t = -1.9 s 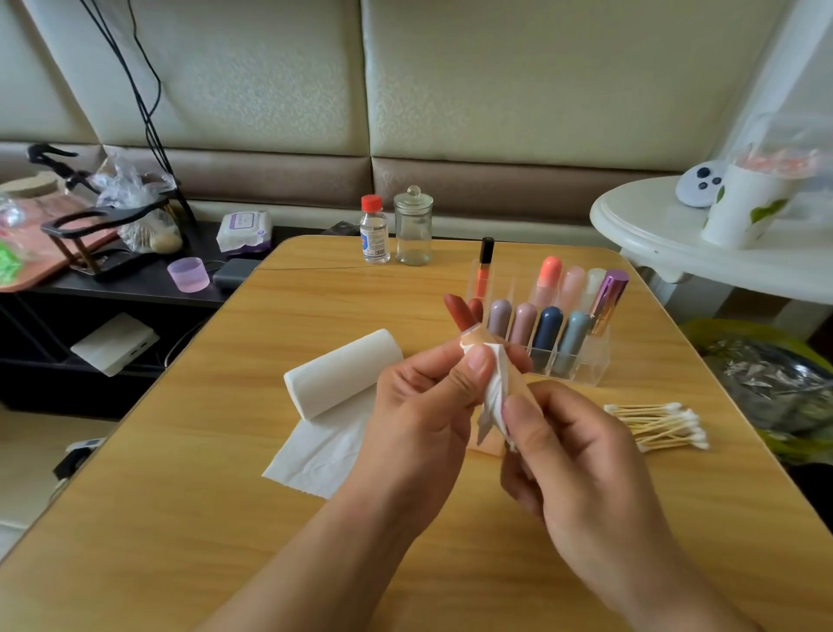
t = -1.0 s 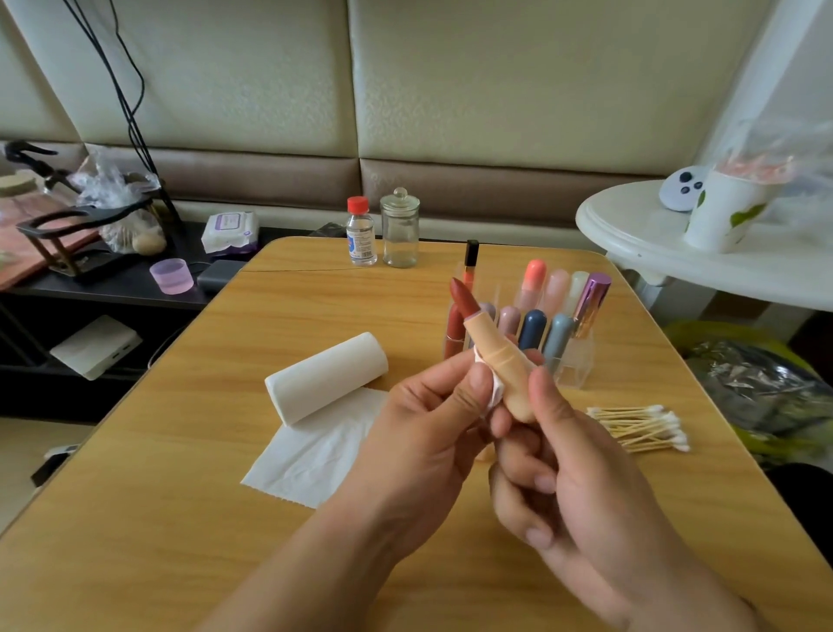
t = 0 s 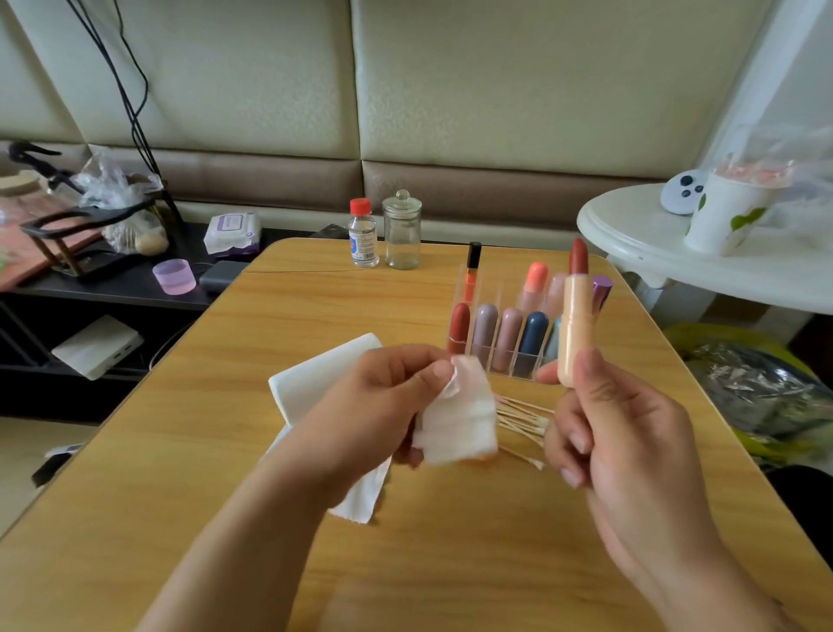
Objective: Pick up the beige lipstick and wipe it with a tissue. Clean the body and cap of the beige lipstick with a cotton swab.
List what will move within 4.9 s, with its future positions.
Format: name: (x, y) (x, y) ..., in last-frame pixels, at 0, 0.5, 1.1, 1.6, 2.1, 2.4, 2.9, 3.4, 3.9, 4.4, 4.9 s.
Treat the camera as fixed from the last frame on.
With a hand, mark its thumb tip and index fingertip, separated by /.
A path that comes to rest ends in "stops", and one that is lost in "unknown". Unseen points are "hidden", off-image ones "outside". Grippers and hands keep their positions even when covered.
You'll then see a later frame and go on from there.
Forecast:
beige lipstick with red tip: (577, 315) (535, 328) (436, 317) (432, 324) (502, 378) (517, 386) (521, 387) (521, 388) (516, 384) (511, 375) (507, 383)
small folded white tissue: (458, 410) (459, 514) stops
wooden cotton swab: hidden hidden hidden hidden (541, 382) (555, 375) (560, 378) (562, 380) (559, 383) (536, 392) (545, 387)
left hand: (443, 367)/(468, 392) (481, 346)/(492, 365) (437, 340)/(465, 337) (437, 350)/(461, 343) (494, 391)/(534, 396) (510, 402)/(548, 401) (530, 427)/(530, 401) (527, 426)/(539, 399) (507, 411)/(551, 396) (518, 398)/(524, 388) (510, 400)/(530, 390)
right hand: (586, 354)/(535, 391) (555, 374)/(503, 401) (613, 435)/(610, 428) (598, 432)/(609, 430) (549, 388)/(528, 374) (559, 381)/(550, 369) (572, 384)/(557, 373) (574, 385)/(559, 373) (563, 384)/(553, 380) (541, 396)/(531, 388) (549, 389)/(538, 385)

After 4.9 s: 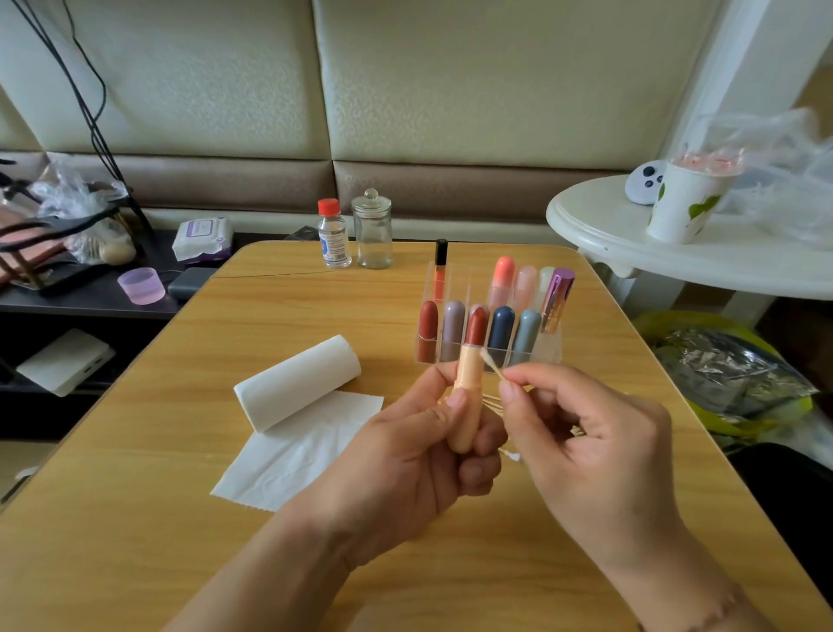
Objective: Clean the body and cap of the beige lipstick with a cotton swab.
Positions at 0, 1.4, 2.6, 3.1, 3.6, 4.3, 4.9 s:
beige lipstick with red tip: (469, 379) (481, 390) (458, 382) (465, 391) (447, 380) (404, 368) (352, 361)
beige lipstick cap: (434, 430) (434, 430) (434, 430) (434, 430) (434, 430) (434, 430) (440, 400)
wooden cotton swab: (505, 381) (510, 383) (509, 391) (503, 400) (510, 393) (538, 363) (553, 369)
left hand: (471, 396)/(492, 384) (473, 395)/(508, 396) (479, 398)/(476, 395) (458, 389)/(501, 413) (454, 379)/(462, 389) (405, 361)/(430, 357) (408, 366)/(381, 358)
right hand: (509, 382)/(499, 379) (511, 383)/(502, 381) (508, 384)/(500, 378) (504, 391)/(493, 387) (508, 389)/(499, 383) (542, 364)/(520, 387) (436, 413)/(479, 412)

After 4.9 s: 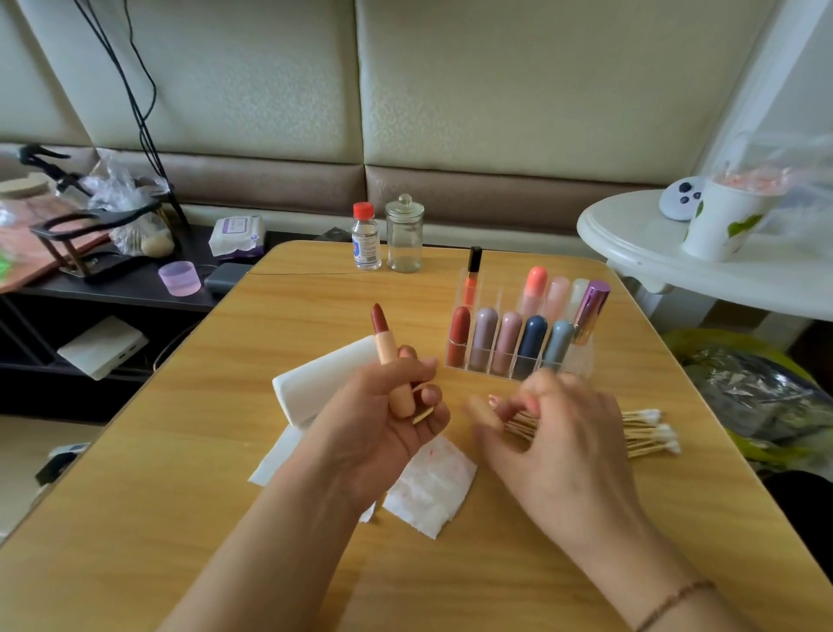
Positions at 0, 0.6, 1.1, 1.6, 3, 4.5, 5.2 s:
beige lipstick with red tip: (392, 361) (419, 353) (424, 357) (430, 363) (441, 380) (445, 384) (448, 383)
beige lipstick cap: (475, 405) (487, 375) (486, 378) (475, 390) (473, 423) (473, 433) (468, 437)
wooden cotton swab: (594, 380) (612, 387) (598, 368) (549, 387) (522, 410) (496, 445) (490, 450)
left hand: (447, 369)/(419, 359) (501, 390)/(456, 372) (501, 387)/(457, 372) (484, 363)/(484, 386) (491, 391)/(483, 424) (493, 399)/(482, 435) (487, 401)/(472, 451)
right hand: (468, 416)/(513, 418) (515, 404)/(572, 411) (587, 379)/(572, 389) (564, 389)/(537, 385) (549, 403)/(539, 408) (512, 434)/(503, 432) (513, 443)/(502, 434)

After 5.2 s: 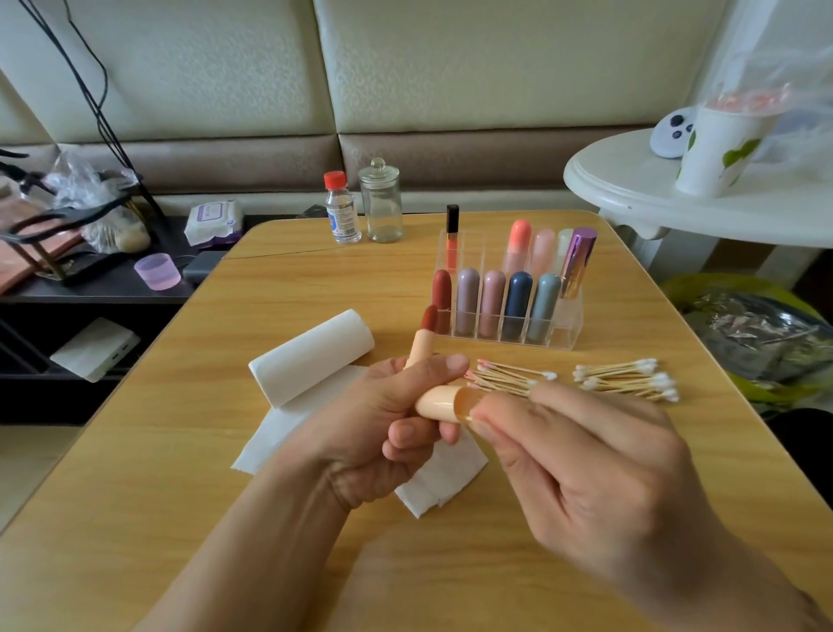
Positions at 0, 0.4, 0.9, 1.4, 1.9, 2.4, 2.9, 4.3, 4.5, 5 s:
beige lipstick with red tip: (420, 349) (426, 351) (405, 339) (403, 333) (407, 337) (415, 342) (417, 343) (416, 344) (425, 347) (417, 342)
beige lipstick cap: (445, 404) (449, 406) (453, 369) (462, 383) (467, 381) (474, 389) (474, 391) (475, 397) (478, 401) (472, 390)
wooden cotton swab: (469, 416) (479, 392) (475, 391) (514, 399) (491, 392) (499, 394) (498, 397) (500, 405) (501, 401) (494, 403)
left hand: (464, 364)/(450, 418) (485, 367)/(455, 424) (452, 340)/(448, 357) (462, 384)/(444, 342) (465, 383)/(450, 342) (471, 392)/(456, 350) (471, 390)/(459, 354) (472, 393)/(456, 357) (478, 398)/(466, 361) (472, 387)/(456, 356)
right hand: (492, 405)/(482, 397) (507, 385)/(504, 389) (497, 402)/(492, 378) (590, 395)/(518, 395) (508, 380)/(506, 361) (520, 370)/(519, 371) (516, 375)/(513, 369) (510, 380)/(499, 385) (515, 380)/(510, 369) (511, 377)/(501, 370)

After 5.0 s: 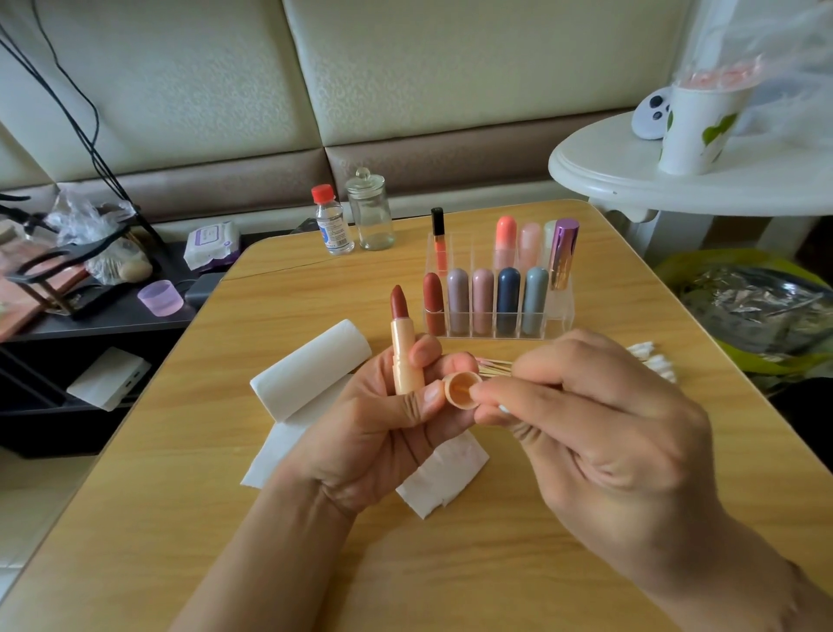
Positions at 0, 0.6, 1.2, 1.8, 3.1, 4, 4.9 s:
beige lipstick with red tip: (405, 347) (403, 345) (356, 336) (358, 337) (379, 330) (399, 338) (406, 343)
beige lipstick cap: (462, 390) (457, 390) (409, 327) (412, 329) (450, 364) (465, 377) (473, 380)
wooden cotton swab: (483, 400) (465, 399) (503, 374) hidden hidden hidden hidden
left hand: (462, 387)/(445, 357) (455, 380)/(444, 351) (412, 339)/(387, 326) (400, 348)/(385, 330) (450, 374)/(405, 352) (468, 378)/(420, 362) (472, 383)/(427, 367)
right hand: (498, 374)/(487, 367) (498, 373)/(478, 381) (523, 387)/(506, 367) (509, 383)/(511, 383) (513, 371)/(513, 379) (490, 389)/(495, 392) (490, 387)/(500, 403)

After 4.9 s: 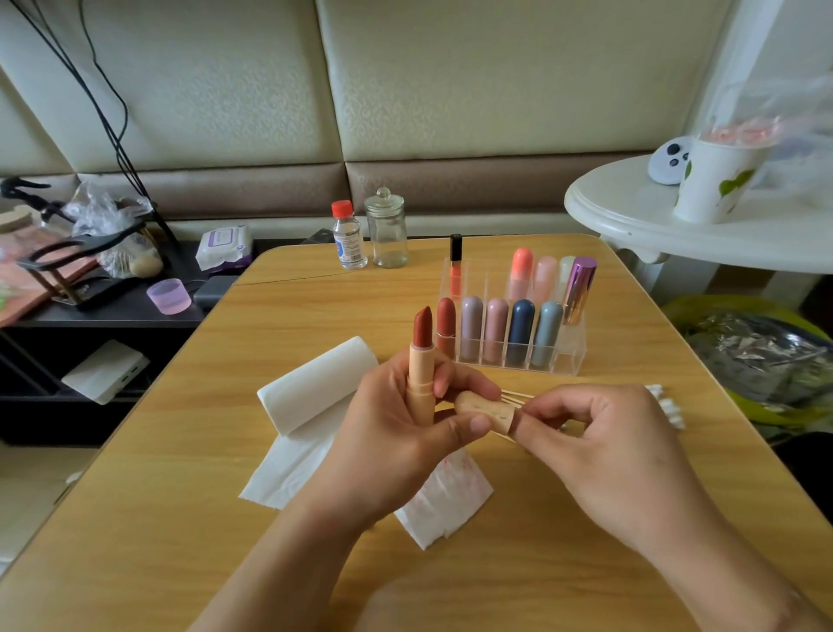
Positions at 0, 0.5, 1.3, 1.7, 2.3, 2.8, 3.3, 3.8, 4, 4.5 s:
beige lipstick with red tip: (420, 369) (425, 372) (403, 356) (393, 349) (398, 354) (394, 352) (408, 358) (404, 356) (402, 357) (408, 360)
beige lipstick cap: (485, 412) (488, 418) (468, 404) (461, 398) (462, 402) (460, 403) (468, 409) (470, 401) (469, 401) (482, 404)
wooden cotton swab: (517, 417) (521, 425) (507, 430) (500, 431) (510, 417) (495, 430) (512, 416) (521, 417) (528, 413) (519, 410)
left hand: (484, 415)/(440, 395) (487, 423)/(443, 397) (467, 411)/(423, 384) (455, 395)/(418, 377) (460, 392)/(423, 380) (466, 380)/(418, 376) (468, 398)/(429, 387) (468, 405)/(428, 383) (470, 408)/(427, 381) (486, 411)/(434, 385)
right hand: (501, 420)/(510, 438) (496, 422)/(502, 423) (499, 440)/(510, 457) (490, 436)/(510, 453) (514, 421)/(521, 441) (502, 436)/(507, 458) (514, 416)/(519, 443) (507, 430)/(501, 412) (516, 422)/(514, 416) (508, 413)/(508, 428)

